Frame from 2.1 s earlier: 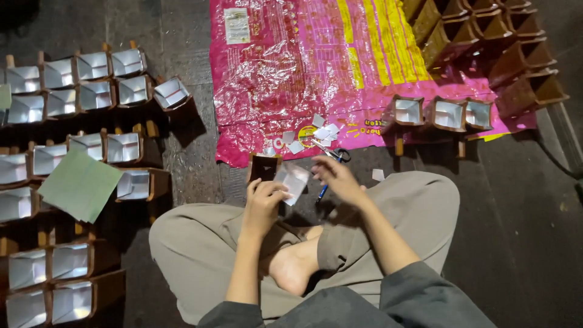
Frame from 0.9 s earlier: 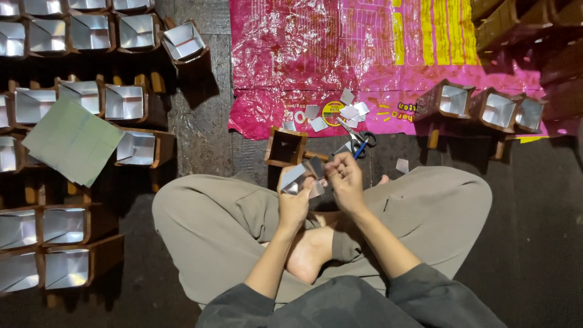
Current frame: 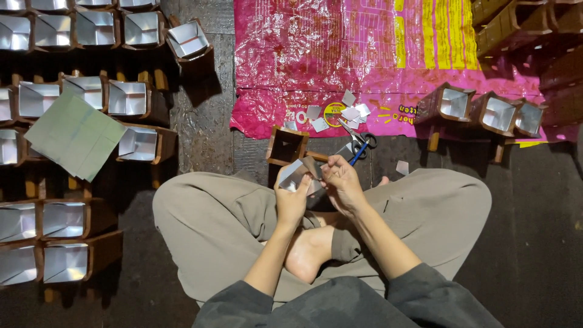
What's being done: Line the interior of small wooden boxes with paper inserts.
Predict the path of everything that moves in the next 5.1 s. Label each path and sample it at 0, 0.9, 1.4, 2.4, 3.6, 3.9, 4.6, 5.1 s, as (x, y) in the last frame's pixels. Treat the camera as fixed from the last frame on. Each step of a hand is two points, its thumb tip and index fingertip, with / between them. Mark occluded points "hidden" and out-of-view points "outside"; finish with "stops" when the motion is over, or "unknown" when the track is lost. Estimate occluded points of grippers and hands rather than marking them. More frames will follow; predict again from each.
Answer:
silver and white foil paper insert: (301, 177) (314, 185) (337, 249) (337, 245) (328, 230) (325, 229) (321, 205) (320, 180)
left hand: (312, 174)/(303, 167) (315, 189)/(304, 169) (342, 260)/(330, 241) (346, 245)/(335, 235) (317, 215)/(324, 218) (323, 212)/(326, 218) (319, 203)/(301, 149) (323, 194)/(324, 188)
right hand: (323, 166)/(330, 164) (333, 165)/(331, 166) (386, 241)/(380, 227) (380, 234)/(393, 237) (363, 222)/(383, 224) (353, 223)/(373, 228) (337, 199)/(334, 200) (350, 182)/(347, 177)

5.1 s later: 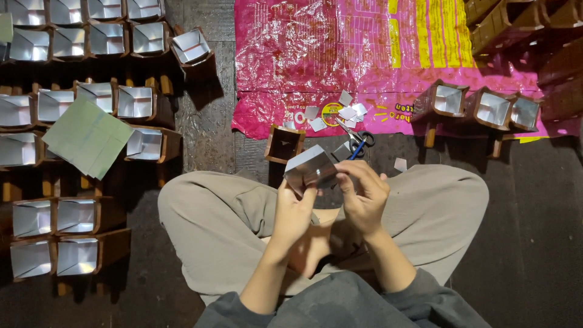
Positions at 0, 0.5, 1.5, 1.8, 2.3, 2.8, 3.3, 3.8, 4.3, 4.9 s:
silver and white foil paper insert: (312, 170) (305, 172) (300, 173) (300, 174) (321, 185) (333, 237) (340, 240) (334, 242) (331, 233) (326, 221)
left hand: (317, 185)/(316, 180) (317, 173)/(315, 171) (315, 172)/(309, 172) (316, 171)/(310, 173) (340, 192)/(324, 172) (331, 241)/(323, 223) (332, 240)/(330, 230) (335, 243)/(330, 227) (329, 233)/(327, 218) (339, 225)/(323, 206)
right hand: (339, 170)/(337, 166) (343, 170)/(344, 170) (338, 166)/(351, 160) (333, 166)/(346, 162) (341, 167)/(340, 166) (377, 236)/(356, 223) (387, 235)/(399, 230) (378, 234)/(391, 227) (378, 227)/(393, 219) (364, 217)/(387, 204)

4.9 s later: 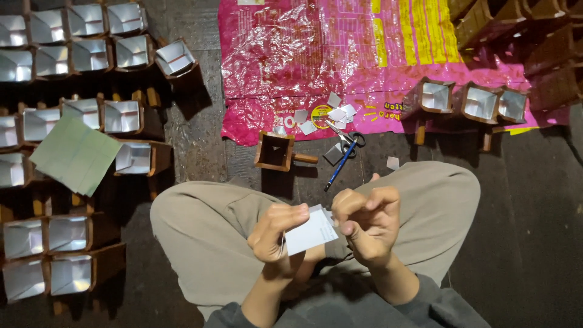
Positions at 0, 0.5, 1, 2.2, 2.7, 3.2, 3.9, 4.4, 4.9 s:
silver and white foil paper insert: (310, 231) (306, 224) (306, 200) (295, 188) (294, 192) (292, 191) (289, 183) (289, 179) (286, 178)
left hand: (323, 234)/(307, 215) (299, 217)/(303, 208) (307, 199)/(271, 157) (302, 181)/(302, 179) (303, 191)/(300, 181) (302, 189)/(298, 181) (305, 186)/(297, 176) stops
right hand: (347, 224)/(370, 210) (338, 213)/(357, 215) (323, 216)/(322, 195) (328, 186)/(318, 179) (328, 170)/(331, 173) (325, 173)/(329, 176) (327, 174)/(333, 172) (324, 174)/(332, 175) (338, 158)/(330, 157)

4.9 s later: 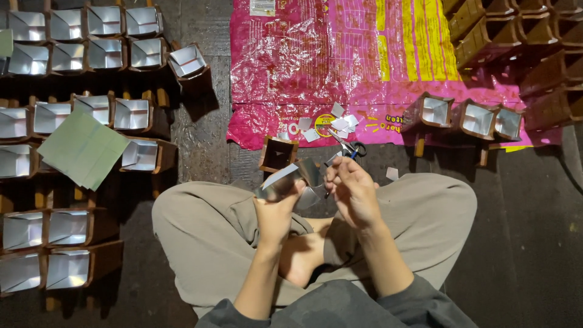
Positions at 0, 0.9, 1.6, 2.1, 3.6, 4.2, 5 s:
silver and white foil paper insert: (291, 180) (310, 197) (328, 260) (333, 258) (316, 230) (309, 209) (304, 193)
left hand: (309, 185)/(299, 177) (323, 204)/(318, 189) (309, 252)/(315, 255) (325, 244)/(320, 252) (308, 210)/(302, 219) (305, 207)/(291, 177) (313, 199)/(310, 190)
right hand: (342, 163)/(334, 162) (337, 181)/(331, 180) (370, 246)/(342, 243) (377, 242)/(351, 244) (344, 218)/(344, 226) (322, 217)/(324, 209) (342, 196)/(331, 187)

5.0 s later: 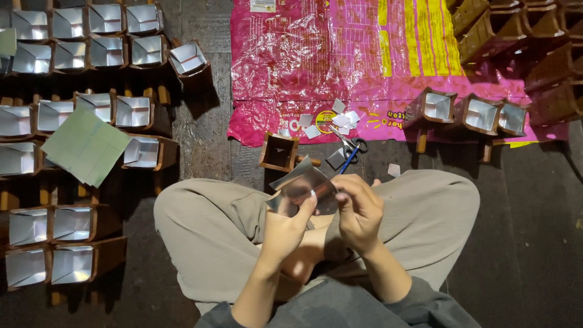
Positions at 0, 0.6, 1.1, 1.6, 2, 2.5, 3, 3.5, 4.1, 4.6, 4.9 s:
silver and white foil paper insert: (303, 190) (297, 193) (294, 197) (292, 194) (290, 191) (313, 195) (312, 230) (322, 243) (321, 249) (326, 245) (321, 242)
left hand: (312, 196)/(310, 187) (309, 195)/(306, 191) (305, 198)/(306, 193) (312, 188)/(309, 188) (307, 191)/(303, 189) (311, 201)/(298, 186) (327, 236)/(314, 232) (333, 248)/(315, 245) (314, 244)/(315, 253) (325, 246)/(318, 251) (333, 239)/(313, 248)
right hand: (341, 193)/(330, 184) (343, 186)/(345, 179) (331, 190)/(336, 185) (330, 188)/(339, 185) (325, 187)/(339, 177) (339, 179)/(336, 181) (361, 225)/(341, 221) (375, 232)/(382, 223) (361, 230)/(373, 236) (372, 237)/(386, 230) (366, 231)/(379, 226)

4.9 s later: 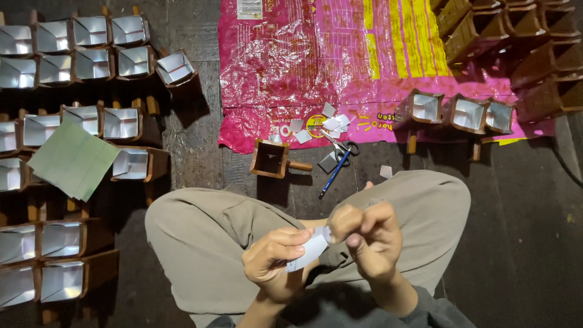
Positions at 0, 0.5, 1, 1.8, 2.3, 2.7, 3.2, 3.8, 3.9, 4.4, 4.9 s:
silver and white foil paper insert: (310, 250) (309, 237) (303, 234) (302, 231) (301, 233) (306, 228) (300, 215) (302, 187) stops
unlined wooden box with handle: (270, 159) (270, 159) (270, 159) (270, 159) (270, 159) (270, 159) (270, 159) (275, 144) (276, 140) (277, 125) (277, 125)
left hand: (322, 246)/(302, 256) (311, 234)/(300, 244) (314, 233)/(295, 243) (307, 229)/(296, 239) (305, 228)/(295, 239) (308, 218)/(298, 211) (293, 200)/(289, 195) (295, 175)/(291, 172) stops
right hand: (353, 238)/(366, 232) (348, 235)/(367, 225) (339, 231)/(358, 219) (345, 223)/(357, 215) (338, 228)/(360, 218) (336, 190)/(353, 183) (303, 197)/(303, 195) (302, 175)/(302, 165) (301, 176)/(302, 166) (302, 179)/(307, 167) (300, 170)/(308, 167)

